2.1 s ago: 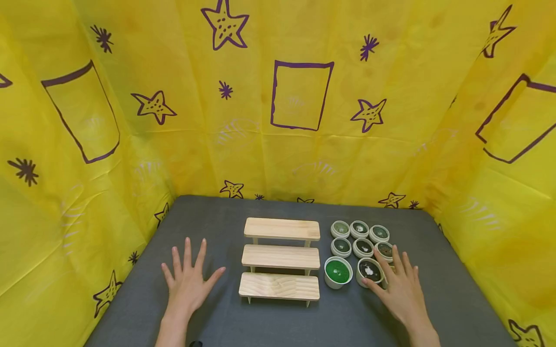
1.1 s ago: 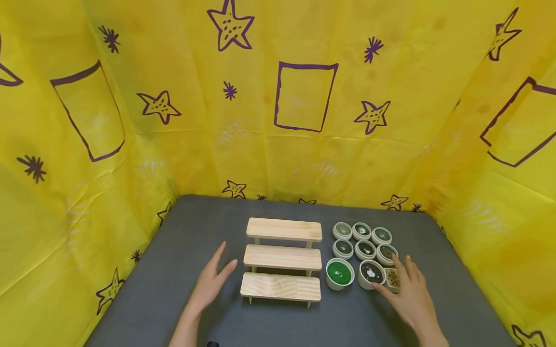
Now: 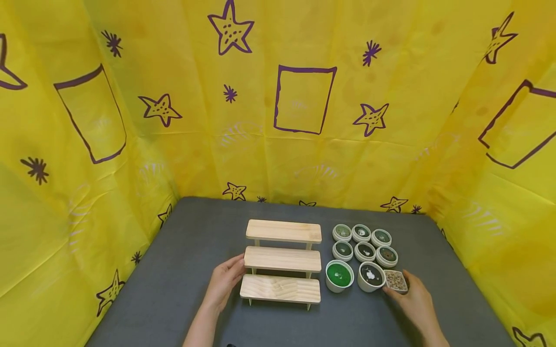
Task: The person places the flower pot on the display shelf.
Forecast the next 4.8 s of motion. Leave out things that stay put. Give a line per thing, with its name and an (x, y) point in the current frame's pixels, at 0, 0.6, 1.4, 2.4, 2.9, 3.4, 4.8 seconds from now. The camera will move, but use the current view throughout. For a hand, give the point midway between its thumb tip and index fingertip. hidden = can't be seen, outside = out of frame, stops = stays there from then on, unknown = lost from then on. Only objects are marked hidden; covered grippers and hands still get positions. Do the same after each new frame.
square white pot with pebbles: (395, 281) (396, 281) (411, 269) (317, 220) (283, 215) (266, 218) (259, 221)
right hand: (395, 283) (395, 282) (413, 270) (314, 220) (278, 215) (260, 217) (260, 216)

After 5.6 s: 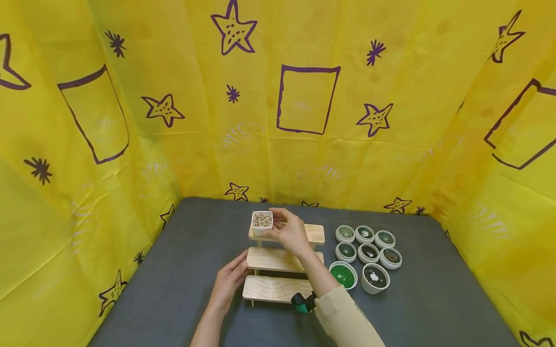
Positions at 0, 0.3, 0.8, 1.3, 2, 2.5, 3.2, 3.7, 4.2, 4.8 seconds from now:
right hand: (262, 222) (263, 222) (295, 221) (340, 228) (363, 247) (377, 259) (379, 274) (376, 283) (375, 283) (379, 273)

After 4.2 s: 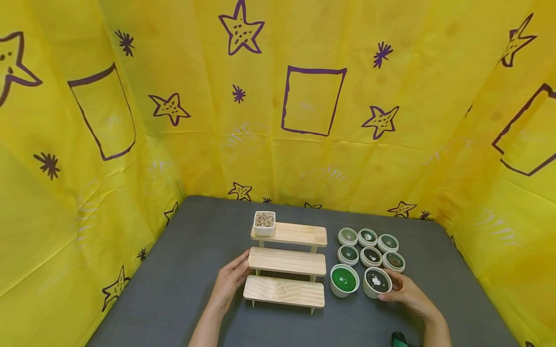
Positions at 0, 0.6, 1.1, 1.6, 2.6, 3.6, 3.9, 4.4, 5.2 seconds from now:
large round white pot with black filling: (377, 282) (381, 276) (383, 259) (369, 247) (335, 233) (301, 226) (295, 225) (292, 221) (289, 220)
right hand: (378, 287) (382, 277) (381, 261) (365, 249) (331, 234) (296, 229) (291, 227) (287, 223) (285, 222)

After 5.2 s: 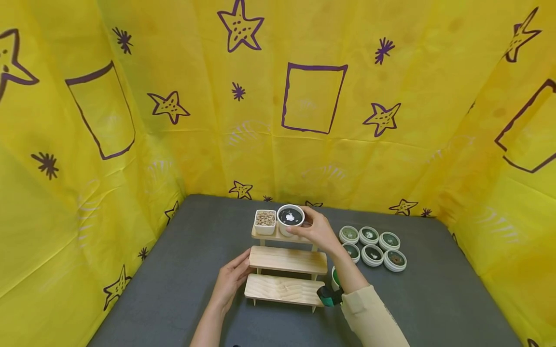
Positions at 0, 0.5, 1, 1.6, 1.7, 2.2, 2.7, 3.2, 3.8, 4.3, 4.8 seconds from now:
large round white pot with bright green filling: (335, 278) (335, 278) (335, 278) (335, 278) (335, 278) (335, 278) (335, 278) (335, 278) (335, 278) (347, 279) (347, 279)
right hand: (286, 220) (286, 220) (287, 222) (296, 222) (299, 222) (317, 225) (335, 237) (346, 253) (348, 267) (346, 274) (345, 278)

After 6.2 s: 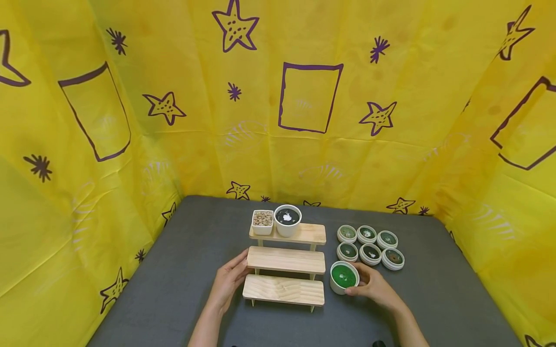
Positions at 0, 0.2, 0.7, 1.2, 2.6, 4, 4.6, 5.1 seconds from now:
large round white pot with bright green filling: (344, 278) (345, 275) (348, 262) (349, 243) (327, 218) (316, 221) stops
right hand: (344, 281) (345, 278) (349, 264) (350, 244) (327, 217) (316, 220) stops

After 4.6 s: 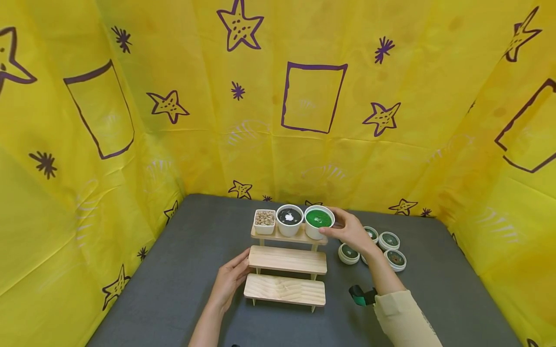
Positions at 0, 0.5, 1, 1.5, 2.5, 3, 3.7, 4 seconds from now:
right hand: (319, 220) (320, 221) (334, 226) (352, 229) (388, 242) (398, 248) (401, 258) (397, 260)

